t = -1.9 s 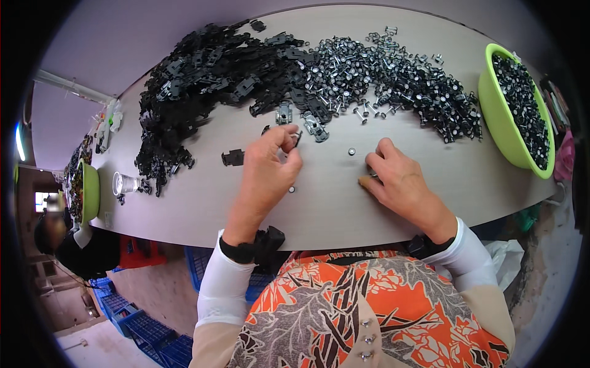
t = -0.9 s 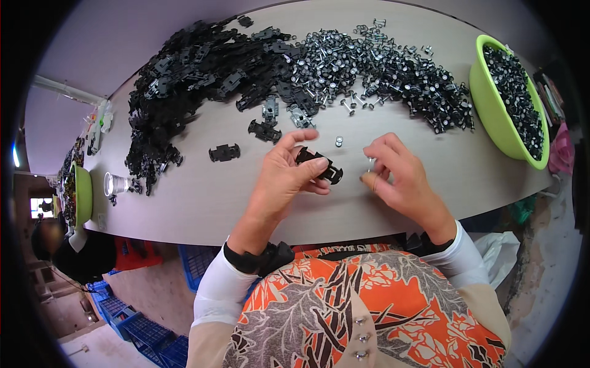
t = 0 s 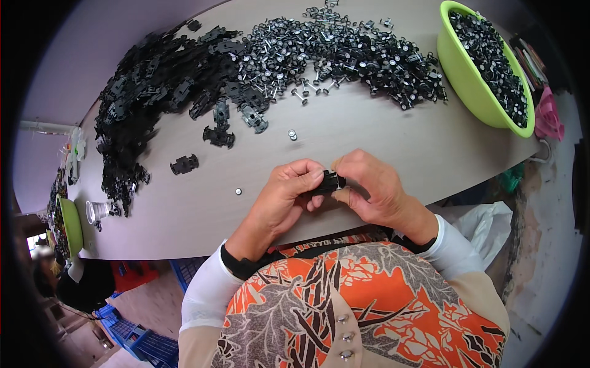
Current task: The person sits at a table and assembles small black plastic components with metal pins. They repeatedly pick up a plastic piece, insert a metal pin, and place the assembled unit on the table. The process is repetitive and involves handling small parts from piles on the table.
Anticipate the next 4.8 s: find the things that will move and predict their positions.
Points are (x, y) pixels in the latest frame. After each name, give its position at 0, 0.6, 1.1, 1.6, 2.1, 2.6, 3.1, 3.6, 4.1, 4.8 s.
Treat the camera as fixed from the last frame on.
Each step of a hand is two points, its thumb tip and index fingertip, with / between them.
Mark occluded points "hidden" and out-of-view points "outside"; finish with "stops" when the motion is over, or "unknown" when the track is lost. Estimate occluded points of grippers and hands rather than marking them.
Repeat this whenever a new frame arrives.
black plastic toy car chassis: (325, 183) (327, 186) (327, 188) (319, 174) (326, 171) (322, 174) (316, 181) (246, 232) hidden hidden
black plastic toy car chassis: (184, 165) (184, 165) (184, 165) (184, 165) (184, 165) (184, 165) (184, 165) (184, 165) (184, 165) (218, 171)
metal axle with wheels: (336, 180) (337, 186) (337, 187) (329, 173) (339, 169) hidden hidden hidden hidden hidden
small black wheeled gearbox: hidden (404, 106) (405, 117) (406, 127) (378, 143) (331, 171) (321, 179) (260, 233) hidden hidden
left hand: (320, 169)/(324, 177) (321, 176)/(328, 173) (319, 177)/(326, 176) (311, 163)/(318, 162) (306, 145)/(327, 160) (312, 162)/(323, 170) (310, 172)/(312, 185) (253, 234)/(236, 231) (179, 223)/(176, 224) (200, 154)/(225, 152)
right hand: (337, 190)/(333, 170) (403, 118)/(402, 102) (405, 134)/(400, 127) (414, 134)/(409, 120) (384, 144)/(378, 132) (342, 176)/(339, 172) (335, 187)/(330, 186) (318, 176)/(302, 164) (312, 145)/(308, 145) (324, 156)/(321, 146)

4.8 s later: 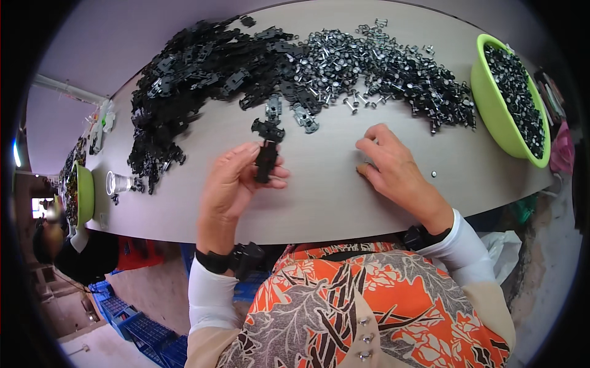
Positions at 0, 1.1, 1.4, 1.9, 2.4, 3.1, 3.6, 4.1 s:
black plastic toy car chassis: (265, 162) (371, 189) (368, 180) (365, 178) (367, 180) (355, 179) (350, 186) (349, 190)
metal axle with wheels: hidden (379, 191) (374, 179) (372, 176) (375, 178) (365, 175) hidden hidden
small black wheeled gearbox: hidden hidden (438, 127) (431, 146) (430, 153) (395, 159) (356, 186) hidden
left hand: (251, 142)/(273, 146) (372, 173)/(372, 179) (367, 170)/(367, 173) (365, 168)/(369, 171) (367, 168)/(372, 171) (341, 156)/(357, 171) (346, 186)/(357, 186) (346, 196)/(345, 197)
right hand: (364, 165)/(364, 154) (371, 205)/(378, 183) (429, 142)/(431, 124) (448, 146)/(446, 137) (431, 162)/(428, 150) (399, 169)/(399, 164) (365, 195)/(365, 191) (356, 201)/(354, 196)

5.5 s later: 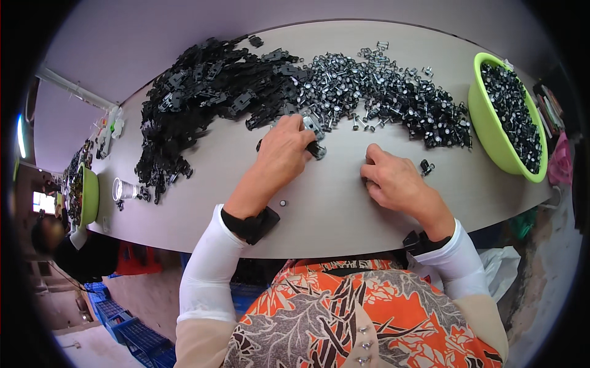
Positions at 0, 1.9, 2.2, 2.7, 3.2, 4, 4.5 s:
black plastic toy car chassis: (312, 147) (362, 206) (365, 197) (356, 202) (354, 208) (268, 261) hidden
gray-black plastic toy car chassis: (313, 131) (319, 150) stops
metal axle with wheels: hidden (370, 206) (375, 196) hidden hidden hidden hidden
metal axle with wheels: hidden hidden hidden hidden hidden (370, 127) (379, 161)
small black wheeled gearbox: (426, 167) (426, 167) (411, 172) (360, 202) (358, 207) (279, 261) hidden
left hand: (306, 154)/(311, 142) (363, 204)/(362, 203) (361, 179)/(368, 191) (353, 189)/(366, 195) (348, 196)/(349, 207) (270, 259)/(251, 259) (270, 190)/(264, 188)
right hand: (373, 181)/(374, 179) (390, 196)/(395, 178) (412, 173)/(411, 166) (368, 206)/(367, 205) (368, 213)/(369, 213) (380, 137)/(374, 127) (381, 167)/(375, 158)

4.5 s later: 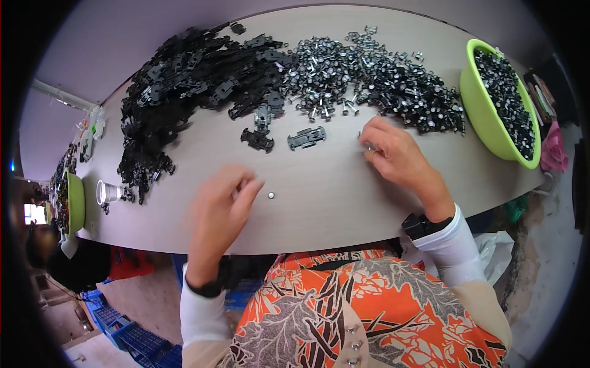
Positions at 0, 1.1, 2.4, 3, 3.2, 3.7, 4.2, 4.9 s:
gray-black plastic toy car chassis: (307, 138) (341, 178) (349, 198) (348, 193) (339, 195) (341, 196) (340, 200) (294, 234)
metal axle with wheels: (370, 147) (374, 174) (357, 197) (358, 191) (349, 193) hidden hidden hidden
metal axle with wheels: (360, 136) (371, 155) stops
small black wheeled gearbox: hidden hidden (426, 126) (378, 180) (384, 185) (357, 194) (344, 199) (308, 237)
left hand: (255, 184)/(249, 182) (341, 183)/(338, 174) (348, 191)/(349, 190) (343, 189)/(348, 184) (334, 191)/(339, 185) (325, 174)/(346, 187) (332, 187)/(339, 203) (299, 235)/(281, 237)
right hand: (371, 153)/(366, 144) (375, 180)/(375, 167) (427, 131)/(426, 118) (385, 181)/(388, 180) (397, 184)/(399, 182) (369, 199)/(364, 195) (354, 205)/(353, 204) (348, 226)/(334, 214)

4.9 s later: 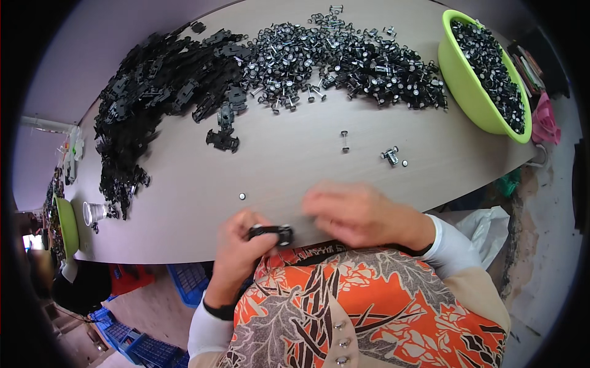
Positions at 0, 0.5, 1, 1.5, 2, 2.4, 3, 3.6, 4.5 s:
black plastic toy car chassis: (222, 141) (222, 141) (231, 149) (304, 188) (324, 204) (329, 186) (321, 185) (321, 185) (310, 197)
metal axle with wheels: (345, 142) (338, 145) (343, 148) (321, 188) (331, 203) (337, 183) hidden hidden hidden
small black wheeled gearbox: (391, 155) (391, 155) (391, 155) (391, 155) (391, 155) (379, 162) (341, 186) (329, 184) hidden
left hand: (276, 234)/(258, 239) (187, 252)/(184, 255) (229, 155)/(222, 145) (312, 185)/(310, 181) (322, 188)/(321, 194) (325, 179)/(328, 177) (331, 184)/(330, 178) (314, 171)/(334, 177) (310, 202)/(306, 206)
right hand: (325, 221)/(307, 211) (346, 152)/(342, 143) (348, 153)/(347, 143) (328, 193)/(314, 179) (335, 206)/(328, 193) (387, 170)/(386, 166) (340, 191)/(342, 183) (341, 187)/(339, 184) (323, 207)/(317, 202)

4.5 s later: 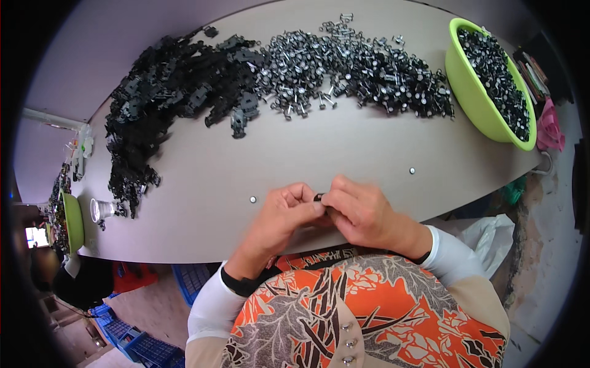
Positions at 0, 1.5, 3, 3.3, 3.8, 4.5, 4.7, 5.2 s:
black plastic toy car chassis: (239, 123) (250, 134) (333, 197) (335, 194) (324, 190) (325, 184) (324, 184) (321, 190)
gray-black plastic toy car chassis: (248, 104) (264, 120) (276, 123) stops
metal axle with wheels: hidden (335, 146) (347, 194) (346, 192) (334, 187) (338, 180) (337, 182) hidden
small black wheeled gearbox: hidden hidden (351, 117) (351, 117) (351, 117) (357, 116) (346, 148) (325, 188)
left hand: (320, 205)/(315, 209) (248, 146)/(241, 132) (333, 186)/(332, 189) (332, 179)/(334, 188) (322, 177)/(328, 178) (307, 168)/(327, 171) (306, 169)/(327, 173) (312, 181)/(318, 191)
right hand: (332, 210)/(327, 205) (342, 136)/(342, 134) (348, 201)/(342, 186) (349, 204)/(348, 187) (354, 134)/(356, 124) (366, 117)/(360, 113) (362, 153)/(355, 149) (342, 194)/(335, 192)

